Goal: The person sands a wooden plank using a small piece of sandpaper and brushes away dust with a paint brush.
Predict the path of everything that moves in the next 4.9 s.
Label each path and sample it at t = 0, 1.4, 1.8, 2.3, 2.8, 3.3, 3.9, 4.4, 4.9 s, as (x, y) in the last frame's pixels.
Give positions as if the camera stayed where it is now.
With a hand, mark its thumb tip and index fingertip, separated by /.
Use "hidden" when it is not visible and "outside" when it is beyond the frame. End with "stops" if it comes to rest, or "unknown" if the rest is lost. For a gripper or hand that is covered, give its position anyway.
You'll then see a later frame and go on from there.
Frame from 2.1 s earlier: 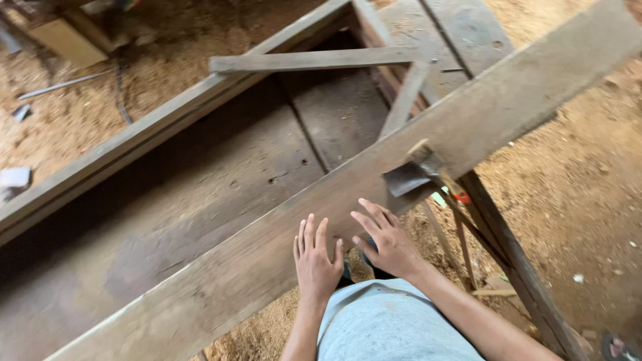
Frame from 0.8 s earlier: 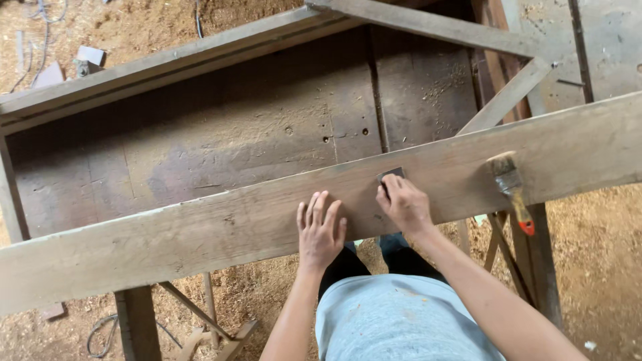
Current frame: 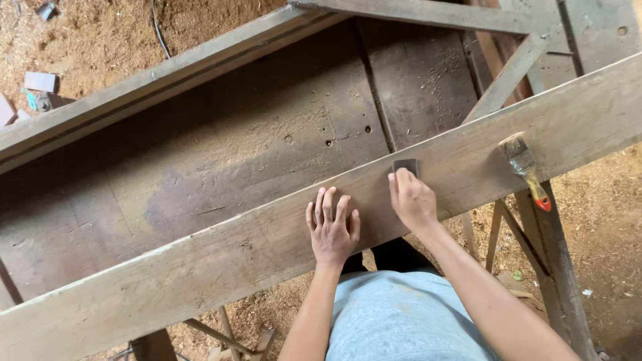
small dark piece of sandpaper: (405, 170) (388, 166) (387, 164) (398, 164) (377, 190) (423, 175) (411, 190) (389, 203) (404, 197)
left hand: (354, 214)/(345, 198) (352, 210)/(344, 193) (353, 210)/(345, 192) (354, 210)/(349, 190) (356, 208)/(352, 188) (361, 213)/(359, 189) stops
right hand: (389, 180)/(395, 187) (380, 178)/(377, 177) (378, 176)/(373, 174) (385, 178)/(384, 180) (378, 198)/(382, 199) (403, 186)/(406, 191) (394, 202)/(395, 203) (381, 212)/(386, 213) (378, 211)/(397, 211)

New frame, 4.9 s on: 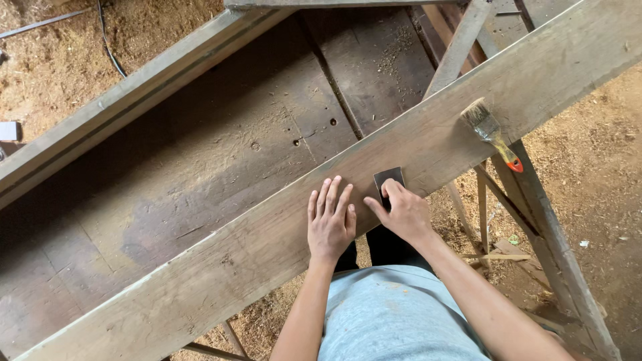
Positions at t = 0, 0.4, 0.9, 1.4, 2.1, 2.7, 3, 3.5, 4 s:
small dark piece of sandpaper: (390, 183) (386, 187) (378, 201) (377, 198) (387, 178) (370, 157) (359, 163) (342, 164) (357, 145)
left hand: (350, 207)/(348, 185) (351, 207)/(349, 185) (351, 206)/(349, 184) (348, 209)/(343, 189) (335, 211)/(330, 193) (335, 210)/(329, 194) (336, 210)/(331, 196) (337, 209)/(328, 190) (331, 209)/(327, 191)
right hand: (366, 201)/(386, 197) (376, 197)/(385, 194) (371, 212)/(377, 210) (369, 210)/(377, 209) (372, 190)/(375, 194) (358, 174)/(360, 174) (351, 182)/(354, 180) (337, 177)/(342, 178) (341, 154)/(347, 158)

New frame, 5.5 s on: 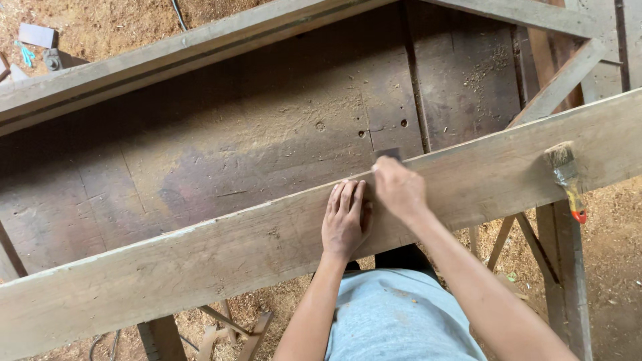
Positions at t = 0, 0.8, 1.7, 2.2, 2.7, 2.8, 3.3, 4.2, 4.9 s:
small dark piece of sandpaper: (387, 158) (423, 150) (410, 161) (391, 178) (404, 166) (396, 170) (414, 168) (426, 185) (388, 189)
right hand: (380, 166)/(382, 170) (404, 155)/(409, 163) (413, 182)/(414, 167) (377, 184)/(390, 191) (385, 167)/(394, 180) (385, 166)/(394, 180) (398, 179)/(403, 178) (411, 196)/(420, 196) (398, 203)/(380, 185)

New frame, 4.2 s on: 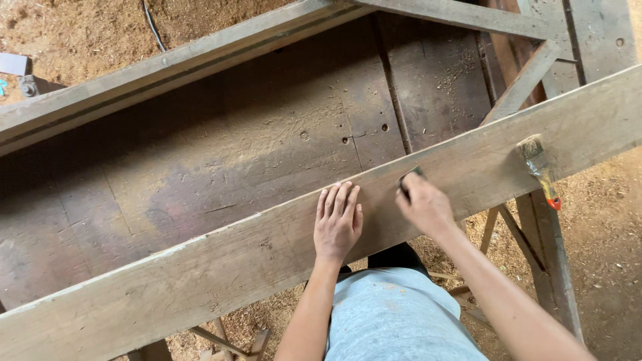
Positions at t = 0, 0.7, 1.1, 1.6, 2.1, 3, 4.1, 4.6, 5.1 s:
small dark piece of sandpaper: (409, 182) (373, 188) (403, 164) (384, 181) (380, 196) (410, 196) (396, 235) (441, 226) (389, 242)
right hand: (396, 193)/(405, 192) (384, 201)/(365, 185) (394, 185)/(391, 164) (388, 199)/(378, 181) (396, 207)/(382, 187) (410, 215)/(407, 196) (410, 245)/(404, 227) (427, 247)/(424, 226) (399, 252)/(389, 234)

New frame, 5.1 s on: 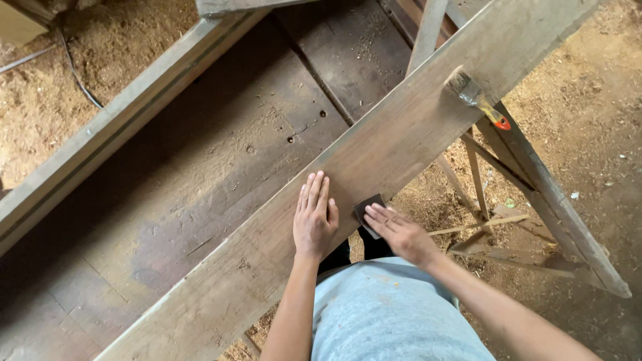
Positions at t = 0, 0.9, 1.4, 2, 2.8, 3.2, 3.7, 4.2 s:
small dark piece of sandpaper: (371, 213) (394, 189) (394, 154) (393, 110) (373, 124) (378, 133) (394, 129) (390, 148)
left hand: (330, 199)/(325, 176) (347, 189)/(341, 166) (347, 180)/(336, 159) (345, 177)/(335, 157) (344, 177)/(333, 159) (338, 180)/(327, 162) (343, 180)/(332, 162) (376, 165)/(365, 144)
right hand: (383, 218)/(368, 206) (408, 195)/(393, 182) (403, 172)/(389, 155) (391, 134)/(381, 116) (382, 144)/(367, 130) (388, 141)/(375, 128) (400, 148)/(384, 137) (404, 155)/(387, 140)

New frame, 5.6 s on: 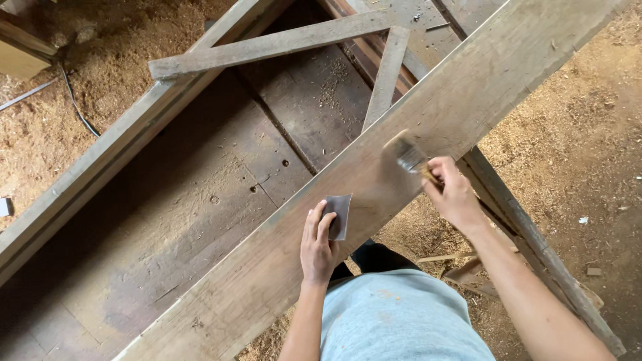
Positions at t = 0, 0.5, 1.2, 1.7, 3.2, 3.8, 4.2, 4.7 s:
small dark piece of sandpaper: (336, 217) (315, 215) (308, 214) (316, 210) (319, 203) (307, 205) stops
paint brush with orange-tipped handle: (419, 166) (359, 213) (377, 194) (362, 171) (355, 175) (380, 187) (362, 187) (363, 192)
left hand: (330, 231)/(331, 214) (322, 226)/(313, 210) (316, 222)/(307, 208) (321, 220)/(312, 204) (318, 219)/(314, 196) (312, 216)/(303, 201) stops
right hand: (425, 187)/(430, 172) (363, 232)/(351, 218) (374, 194)/(367, 191) (375, 179)/(369, 170) (365, 191)/(359, 174) (380, 193)/(372, 186) (370, 196)/(362, 185) (367, 199)/(360, 190)

